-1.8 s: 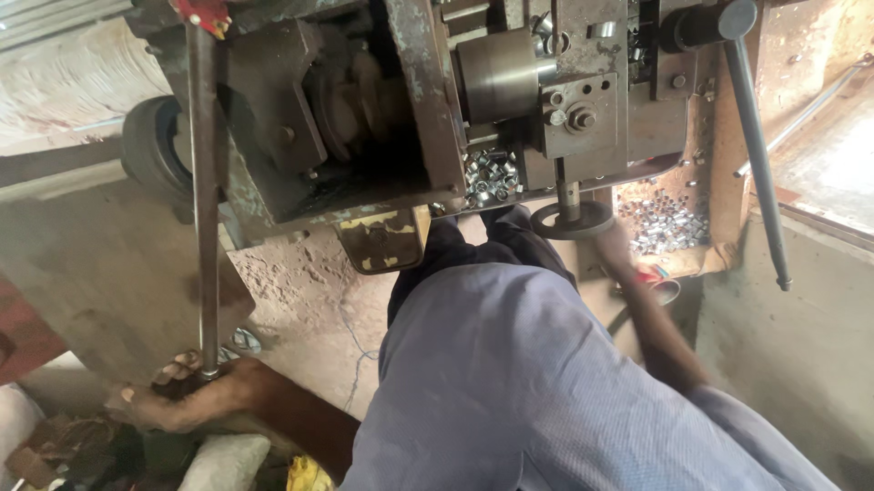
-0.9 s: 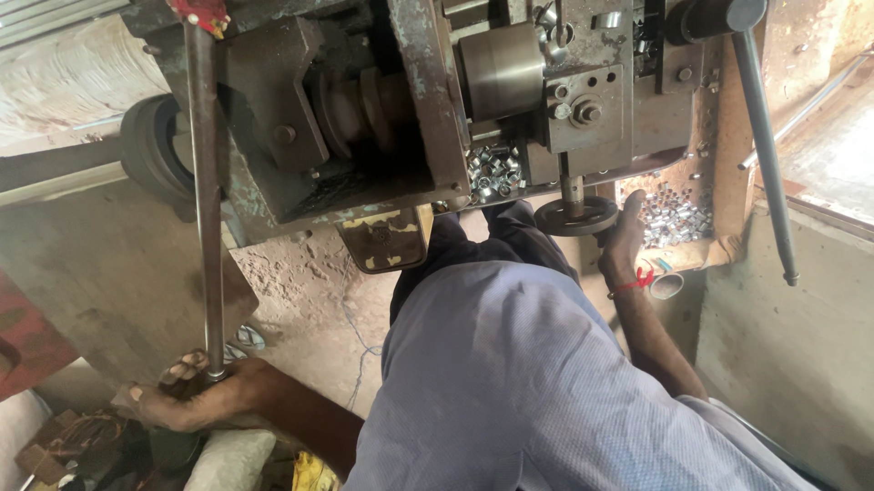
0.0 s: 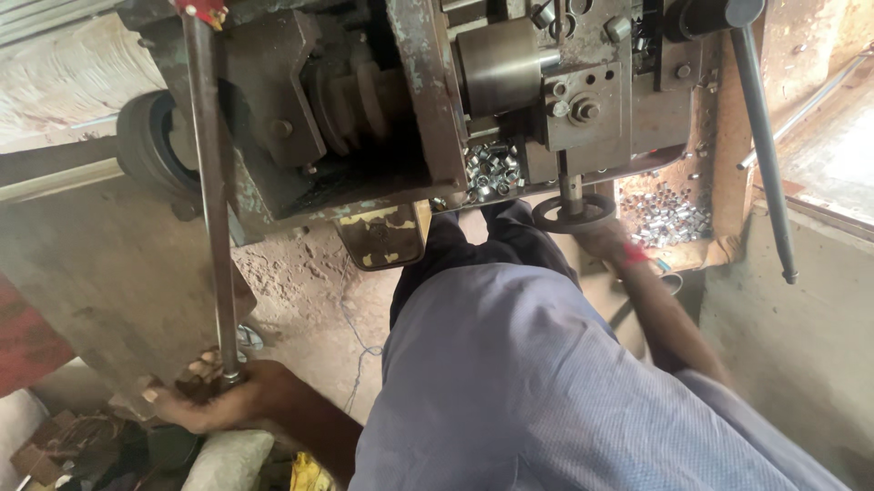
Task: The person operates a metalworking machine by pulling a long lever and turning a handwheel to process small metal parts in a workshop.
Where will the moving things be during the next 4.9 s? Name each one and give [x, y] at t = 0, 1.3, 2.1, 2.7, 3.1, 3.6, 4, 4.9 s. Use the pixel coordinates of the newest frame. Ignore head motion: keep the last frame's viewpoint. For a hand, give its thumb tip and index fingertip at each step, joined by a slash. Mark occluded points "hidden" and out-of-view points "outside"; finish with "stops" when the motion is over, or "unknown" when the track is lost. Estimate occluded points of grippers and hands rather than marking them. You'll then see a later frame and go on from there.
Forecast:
left hand: [212, 349]/[159, 398] [139, 393]/[144, 367] [207, 326]/[140, 384] [180, 355]/[136, 381] [133, 396]/[146, 369] [140, 395]/[128, 371] [171, 369]/[134, 378] [198, 358]/[160, 392]
right hand: [568, 221]/[556, 213] [644, 195]/[608, 227] [577, 210]/[569, 217] [552, 226]/[546, 206] [555, 217]/[555, 208] [639, 199]/[594, 205] [638, 193]/[599, 219] [547, 218]/[550, 207]

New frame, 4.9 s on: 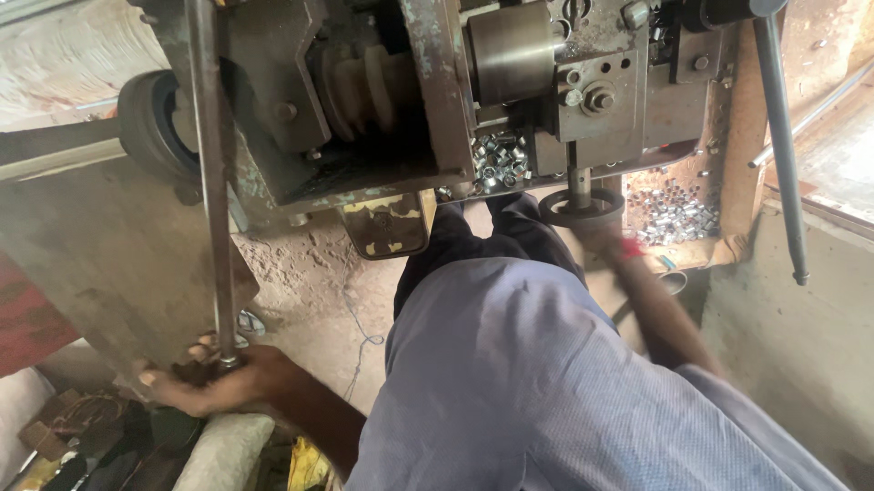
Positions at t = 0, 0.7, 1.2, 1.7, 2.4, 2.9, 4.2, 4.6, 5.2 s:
left hand: [200, 347]/[161, 381] [137, 381]/[135, 358] [136, 384]/[137, 351] [181, 365]/[136, 367] [168, 387]/[159, 363] [143, 392]/[131, 359] [194, 327]/[138, 362] [220, 329]/[144, 366] [195, 320]/[140, 369]
right hand: [558, 213]/[560, 203] [549, 227]/[544, 225] [651, 195]/[602, 204] [620, 206]/[597, 215] [573, 216]/[562, 209] [596, 212]/[588, 207] [548, 217]/[549, 209] [572, 234]/[559, 241] [590, 234]/[588, 227]

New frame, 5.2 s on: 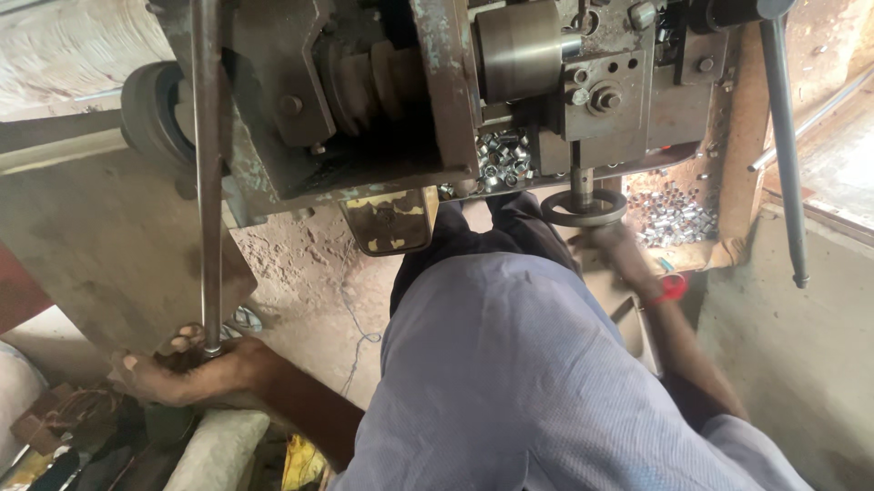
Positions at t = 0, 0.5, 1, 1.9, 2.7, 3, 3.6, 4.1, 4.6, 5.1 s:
left hand: [195, 312]/[139, 360] [191, 333]/[156, 365] [171, 366]/[140, 357] [186, 336]/[145, 366] [166, 353]/[125, 376] [174, 356]/[139, 359] [172, 354]/[133, 356] [183, 322]/[142, 360] [189, 341]/[152, 364] [176, 339]/[140, 358]
right hand: [591, 233]/[589, 227] [637, 195]/[597, 205] [658, 186]/[604, 196] [556, 216]/[559, 206] [559, 226]/[550, 221] [652, 191]/[605, 200] [653, 185]/[608, 208] [606, 213]/[594, 217] [571, 215]/[569, 205] [562, 216]/[562, 211]

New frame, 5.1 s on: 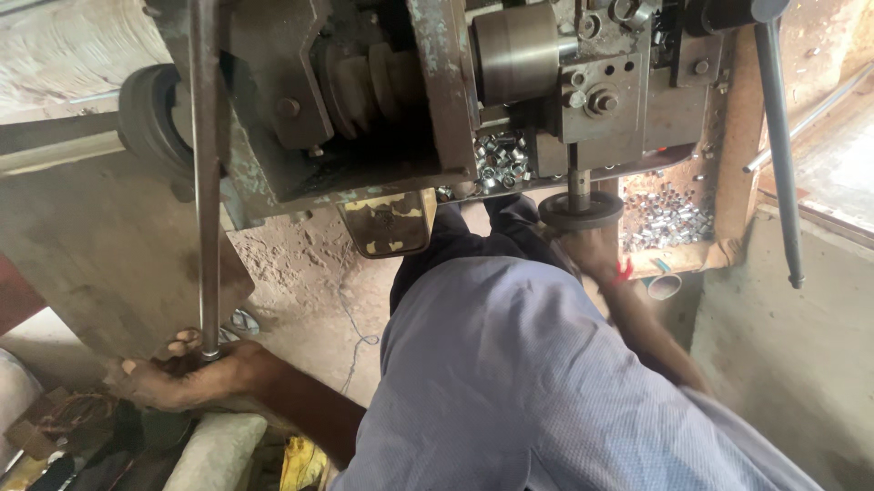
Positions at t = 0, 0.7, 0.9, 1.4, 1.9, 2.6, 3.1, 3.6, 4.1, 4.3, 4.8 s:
left hand: [172, 342]/[136, 362] [180, 347]/[142, 360] [175, 342]/[143, 366] [184, 344]/[151, 366] [182, 350]/[145, 372] [175, 349]/[141, 370] [168, 344]/[131, 361] [173, 334]/[128, 353] [185, 343]/[148, 376] [176, 327]/[134, 363] [178, 340]/[145, 365]
right hand: [560, 218]/[560, 213] [655, 195]/[609, 217] [656, 195]/[614, 221] [608, 225]/[595, 223] [554, 219]/[561, 207] [638, 199]/[596, 201] [646, 191]/[609, 193] [580, 210]/[577, 205] [577, 213]/[564, 205] [538, 235]/[534, 235] [620, 208]/[581, 218]

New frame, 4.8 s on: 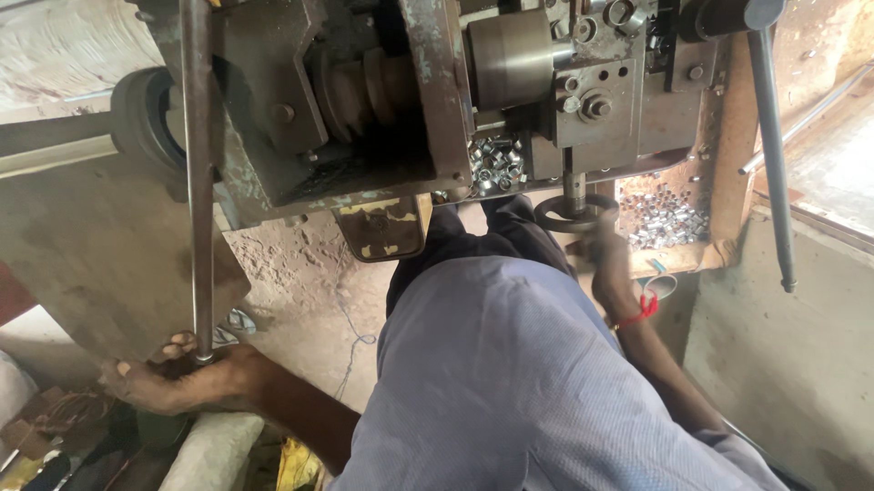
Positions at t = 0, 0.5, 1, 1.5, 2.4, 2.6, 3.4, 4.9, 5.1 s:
right hand: [615, 210]/[576, 220] [642, 195]/[592, 202] [524, 224]/[534, 223] [554, 227]/[546, 215] [609, 209]/[577, 222] [639, 199]/[592, 203] [535, 221]/[544, 213] [637, 200]/[592, 205] [638, 199]/[591, 208]

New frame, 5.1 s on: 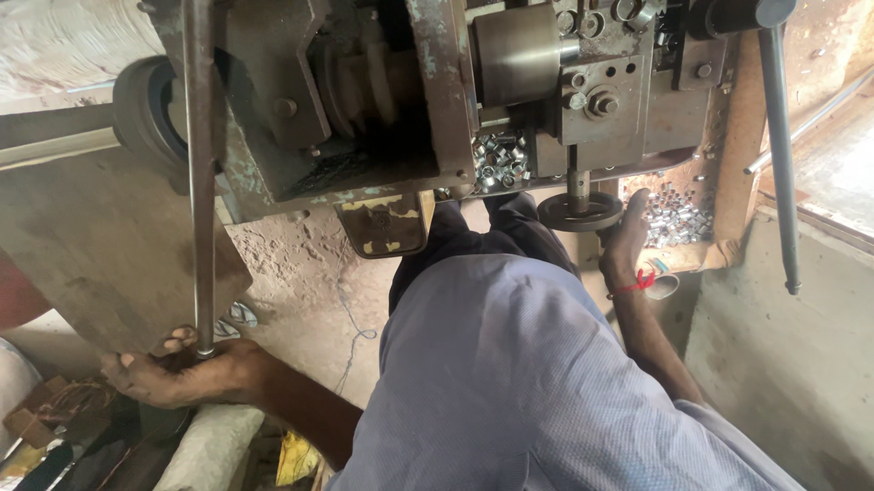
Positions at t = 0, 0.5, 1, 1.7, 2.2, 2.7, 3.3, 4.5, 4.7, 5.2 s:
left hand: [168, 338]/[127, 352] [170, 337]/[130, 355] [142, 363]/[128, 339] [167, 341]/[123, 350] [138, 366]/[107, 345] [135, 361]/[116, 340] [138, 366]/[128, 341] [161, 343]/[126, 354] [171, 340]/[134, 353] [185, 336]/[149, 354]
right hand: [648, 195]/[599, 203] [534, 221]/[542, 207] [555, 220]/[550, 205] [551, 220]/[551, 214] [654, 194]/[611, 213] [592, 209]/[585, 210] [542, 224]/[548, 225] [650, 194]/[600, 201] [653, 192]/[606, 210] [542, 223]/[532, 223]

